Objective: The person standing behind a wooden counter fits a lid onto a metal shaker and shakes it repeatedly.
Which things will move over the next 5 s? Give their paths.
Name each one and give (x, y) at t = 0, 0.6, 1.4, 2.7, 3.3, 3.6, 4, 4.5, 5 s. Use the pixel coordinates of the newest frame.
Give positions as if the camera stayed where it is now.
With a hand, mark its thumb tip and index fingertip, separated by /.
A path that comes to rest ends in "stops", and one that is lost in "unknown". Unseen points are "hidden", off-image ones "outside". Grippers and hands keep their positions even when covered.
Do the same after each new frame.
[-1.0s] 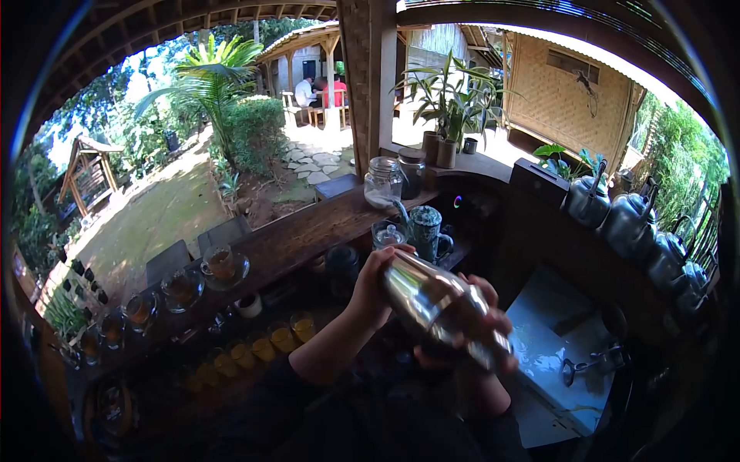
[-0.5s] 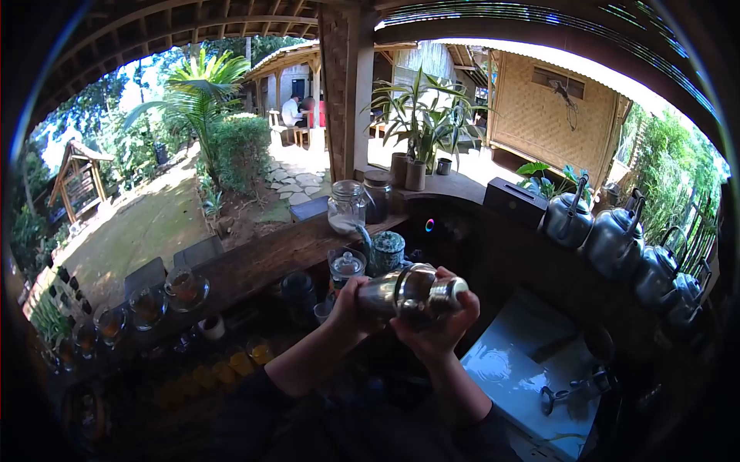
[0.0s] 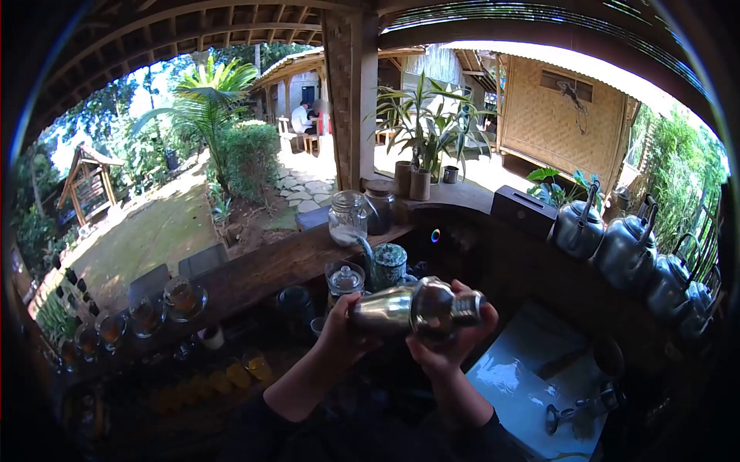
stainless steel cocktail shaker: (416, 311) (283, 391) (95, 371) (72, 409) hidden hidden (67, 401) (68, 404) (90, 440)
left hand: (355, 296)/(375, 302) (240, 302)/(280, 301) (101, 375)/(107, 365) (75, 416)/(78, 403) unknown
right hand: (406, 338)/(485, 303) (281, 428)/outside (91, 403)/(73, 371) unknown

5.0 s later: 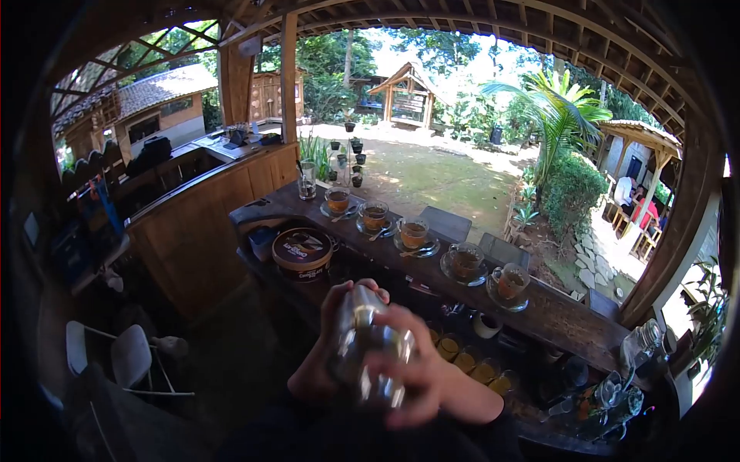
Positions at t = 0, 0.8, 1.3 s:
stainless steel cocktail shaker: (370, 350) (443, 362) (385, 340)
left hand: (334, 283)/(364, 285) (385, 342)/(420, 339) (355, 307)/(380, 306)
right hand: (364, 400)/(385, 417) (439, 407)/(483, 376) (379, 382)/(379, 356)

